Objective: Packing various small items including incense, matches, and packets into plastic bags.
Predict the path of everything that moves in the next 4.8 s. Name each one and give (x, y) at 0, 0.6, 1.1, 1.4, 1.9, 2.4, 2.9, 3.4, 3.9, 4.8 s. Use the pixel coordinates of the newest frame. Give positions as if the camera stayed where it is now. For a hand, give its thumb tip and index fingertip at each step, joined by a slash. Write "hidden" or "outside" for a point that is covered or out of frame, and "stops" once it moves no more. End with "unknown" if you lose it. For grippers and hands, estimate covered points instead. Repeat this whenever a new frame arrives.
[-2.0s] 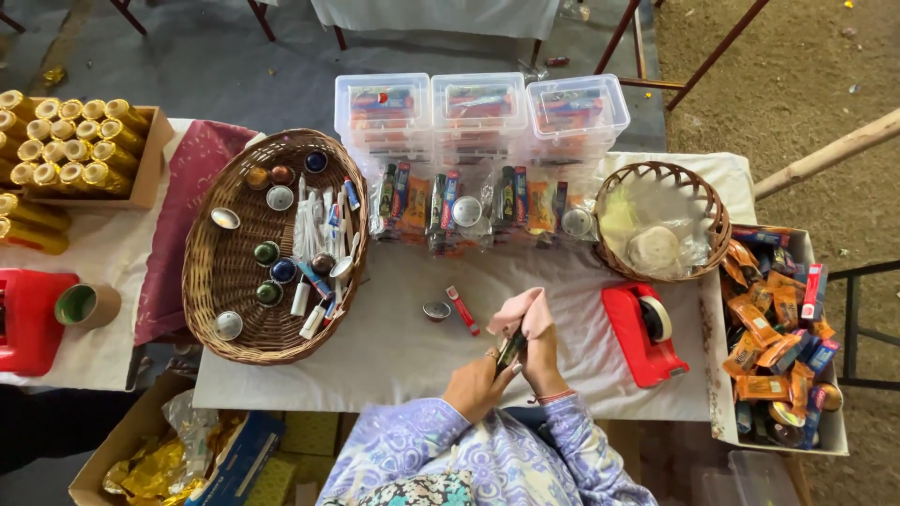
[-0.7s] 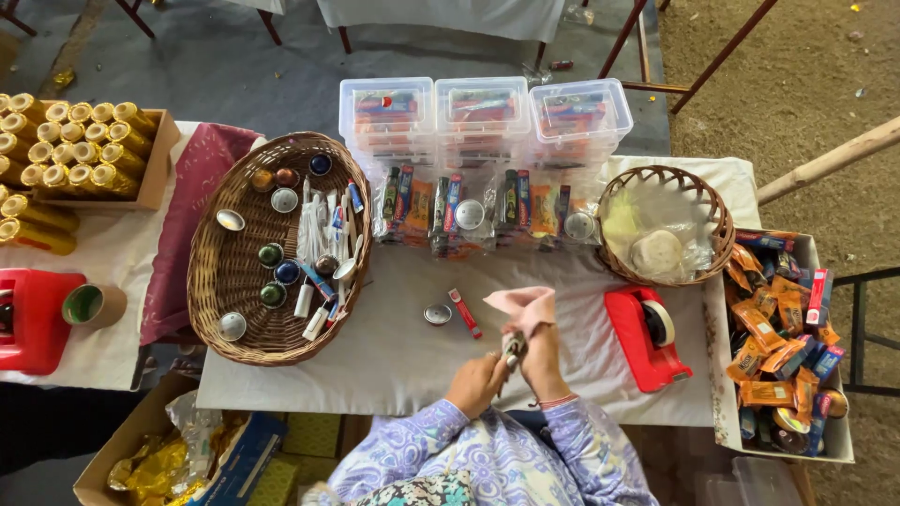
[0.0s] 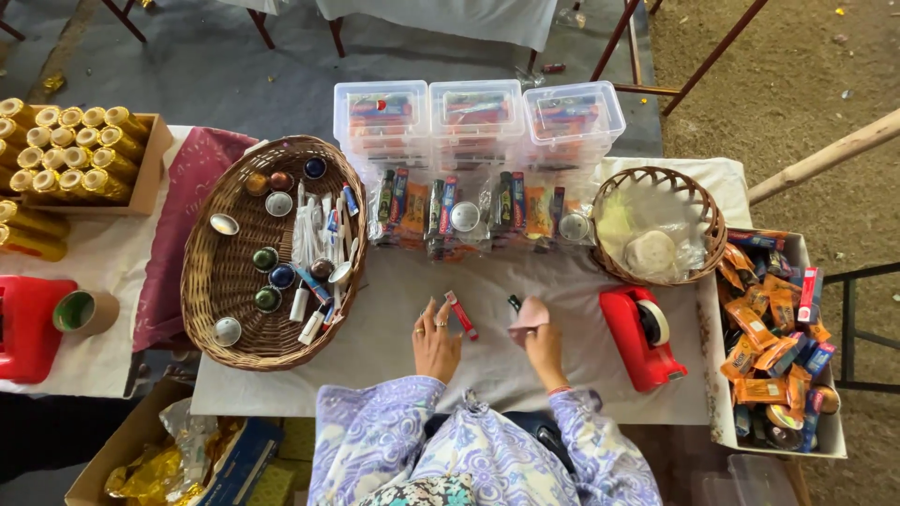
pink cloth: (532, 315) (534, 302) (483, 312) (488, 307) (491, 315) (483, 312) (467, 317) (475, 316) (480, 322) (485, 310)
dark green sachet: (522, 309) (527, 315) (535, 323) stops
copper capsule with foil lid: (433, 319) (430, 320) (471, 324) (473, 324) (477, 326) hidden hidden hidden (467, 332) (471, 321)
left hand: (460, 337)/(449, 309) (439, 330)/(434, 307) (476, 340)/(463, 307) (477, 349)/(469, 315) (480, 340)/(468, 310) (462, 325)/(471, 324) (460, 326)/(470, 333) (465, 328)/(468, 338) (453, 325)/(472, 342) (469, 334)/(474, 328)
right hand: (529, 328)/(529, 315) (532, 313)/(529, 293) (484, 317)/(473, 316) (479, 329)/(471, 328) (499, 319)/(487, 311) (482, 338)/(475, 321) (477, 334)/(467, 329) (481, 332)/(474, 326) (475, 333)/(464, 328) (495, 324)/(484, 317)

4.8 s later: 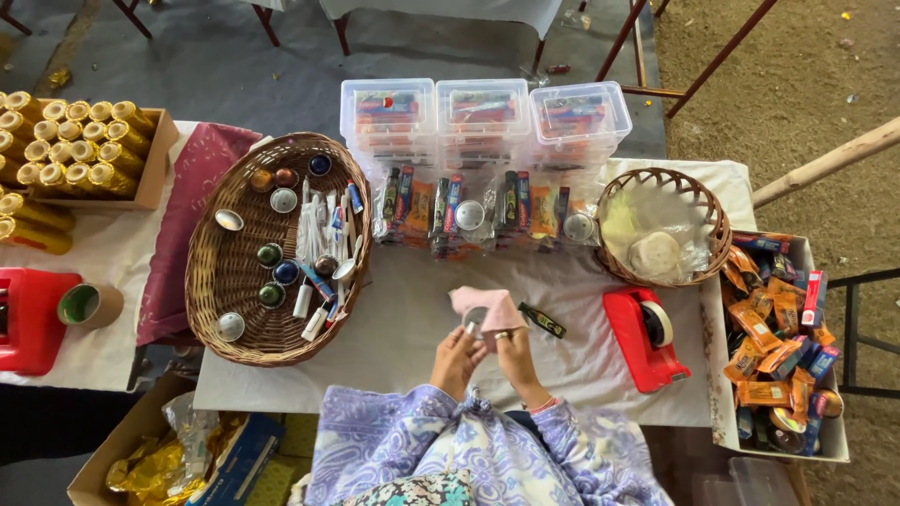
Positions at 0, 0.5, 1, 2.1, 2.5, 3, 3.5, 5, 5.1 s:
pink cloth: (489, 308) (482, 318) (479, 326) (458, 338) (532, 300) (562, 304) (503, 303) (480, 317) (471, 322)
copper capsule with foil lid: (475, 319) (474, 330) hidden hidden (521, 327) (531, 330) (542, 334) stops
small red and blue toothpaste box: (457, 303) (457, 303) (457, 303) (457, 303) (457, 303) (452, 312) (493, 339) (496, 311) (481, 305)
left hand: (472, 332)/(477, 326) (470, 333)/(477, 327) (456, 334)/(474, 336) (435, 322)/(464, 320) (493, 344)/(492, 338) (475, 326)/(455, 331) (510, 356)/(491, 360) (493, 335)/(500, 347) (485, 333)/(487, 342)
right hand: (499, 323)/(488, 316) (491, 328)/(476, 315) (475, 340)/(465, 316) (467, 359)/(456, 326) (524, 309)/(517, 302) (561, 309)/(559, 290) (503, 308)/(499, 304) (509, 313)/(500, 316) (496, 317)/(491, 324)

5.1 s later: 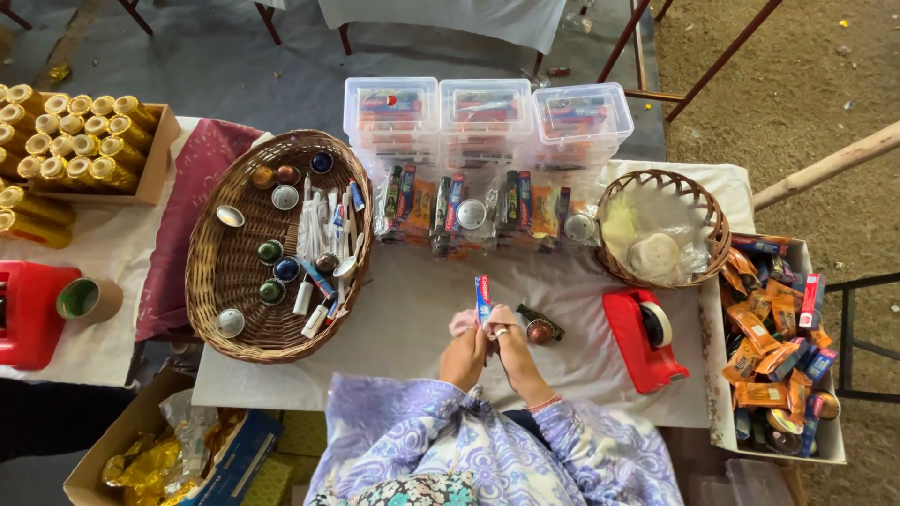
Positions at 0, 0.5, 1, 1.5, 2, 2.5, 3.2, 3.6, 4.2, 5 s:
pink cloth: (471, 322) (496, 323) (488, 311) (502, 327) (491, 326) (476, 328) (479, 332) (480, 335) (479, 333) (495, 319)
small red and blue toothpaste box: (484, 302) (516, 347) (502, 314) (515, 348) (506, 324) (494, 309) (510, 322) (491, 300) (438, 319) (501, 355)
left hand: (485, 334)/(487, 342) (502, 349)/(514, 368) (480, 334)/(489, 351) (511, 363)/(510, 374) (498, 353)/(499, 366) (496, 347)/(504, 359) (491, 344)/(505, 361) (456, 329)/(465, 334) (435, 320)/(449, 324) (496, 354)/(493, 355)
right hand: (496, 318)/(491, 324) (535, 300)/(504, 299) (506, 314)/(497, 315) (545, 305)/(522, 303) (510, 312)/(501, 310) (503, 320)/(482, 334) (525, 308)/(502, 317) (480, 337)/(483, 316) (482, 342)/(476, 327) (505, 315)/(499, 311)

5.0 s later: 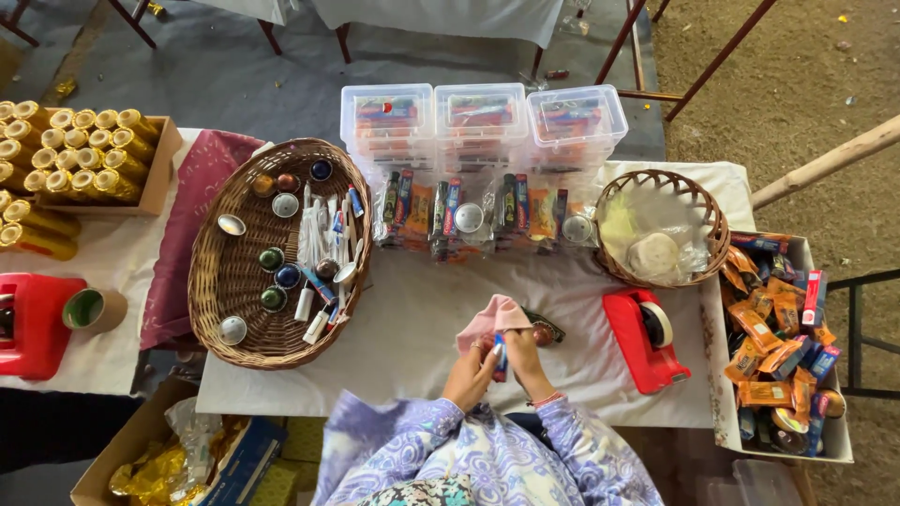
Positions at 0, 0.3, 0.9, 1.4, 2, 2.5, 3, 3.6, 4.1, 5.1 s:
pink cloth: (494, 319) (506, 315) (489, 326) (480, 327) (479, 342) (482, 342) (455, 339) (485, 352) (496, 338) (491, 340)
small red and blue toothpaste box: (499, 354) (512, 347) (509, 337) (462, 312) (448, 318) (447, 321) (453, 321) (469, 340) (492, 359) (484, 350)
left hand: (495, 353)/(492, 355) (513, 370)/(504, 373) (504, 367)/(502, 373) (461, 338)/(471, 360) (445, 326)/(453, 335) (439, 326)/(452, 320) (443, 334)/(459, 334) (480, 355)/(477, 360) (502, 376)/(496, 371) (481, 355)/(485, 373)
right hand: (503, 315)/(497, 310) (521, 313)/(515, 308) (520, 310)/(506, 310) (479, 335)/(465, 329) (474, 346)/(474, 331) (480, 339)/(475, 329) (462, 349)/(454, 315) (482, 333)/(477, 314) (502, 319)/(495, 309) (501, 323)/(493, 316)

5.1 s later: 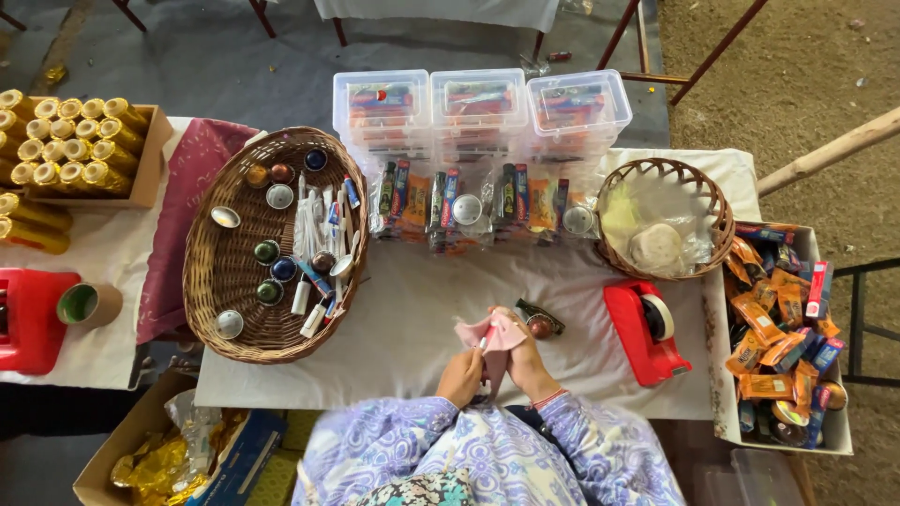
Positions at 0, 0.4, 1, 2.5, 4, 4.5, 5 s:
pink cloth: (492, 335) (502, 330) (479, 328) (477, 328) (473, 331) (533, 321) (529, 336)
small red and blue toothpaste box: (485, 344) (510, 351) (490, 335) (485, 319) (452, 341) (450, 335) (483, 336)
left hand: (482, 350)/(486, 367) (510, 376)/(501, 378) (503, 371)/(493, 370) (490, 349)/(493, 361) (452, 335)/(466, 346) (446, 335)/(453, 338) (477, 352)/(467, 339)
right hand: (502, 318)/(493, 311) (520, 315)/(517, 307) (503, 313)/(496, 323) (501, 316)/(487, 325) (490, 350)/(475, 330) (553, 322)/(550, 299) (537, 329)/(540, 313)

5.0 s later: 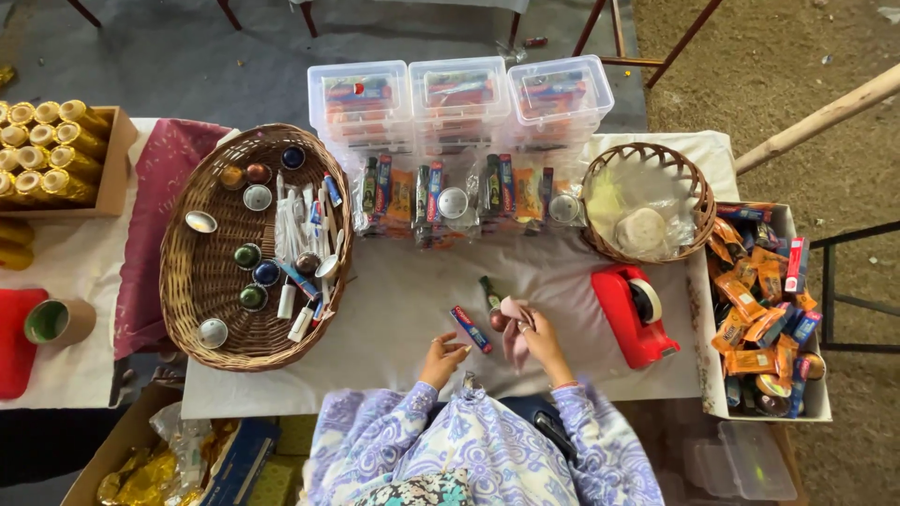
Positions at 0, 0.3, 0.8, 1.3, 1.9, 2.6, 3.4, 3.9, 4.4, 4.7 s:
pink cloth: (516, 329) (562, 290) (542, 308) stops
copper capsule with foil lid: (499, 320) (499, 320) (499, 320) (499, 320) (499, 320) (499, 320) (499, 320) (499, 320) (499, 320) (488, 305)
clear plastic bag: hidden hidden hidden hidden (635, 203) (638, 201) (614, 184) (430, 317) (445, 335) (403, 340)
left hand: (465, 347)/(454, 334) (442, 345)/(446, 344) (435, 344)/(444, 347) (437, 349)/(448, 353) (435, 351)/(445, 355) (435, 348)/(445, 352) (443, 345)/(449, 344) (424, 335)/(442, 323) (416, 333)/(428, 314) (404, 333)/(409, 317)
right hand: (524, 321)/(526, 305) (560, 305)/(578, 283) (617, 218)/(621, 206) (599, 200)/(602, 186) (635, 205)/(648, 194) (639, 197)/(644, 198) (597, 219)/(601, 219) (473, 354)/(471, 327) (485, 340)/(486, 334) (489, 312)/(491, 300)

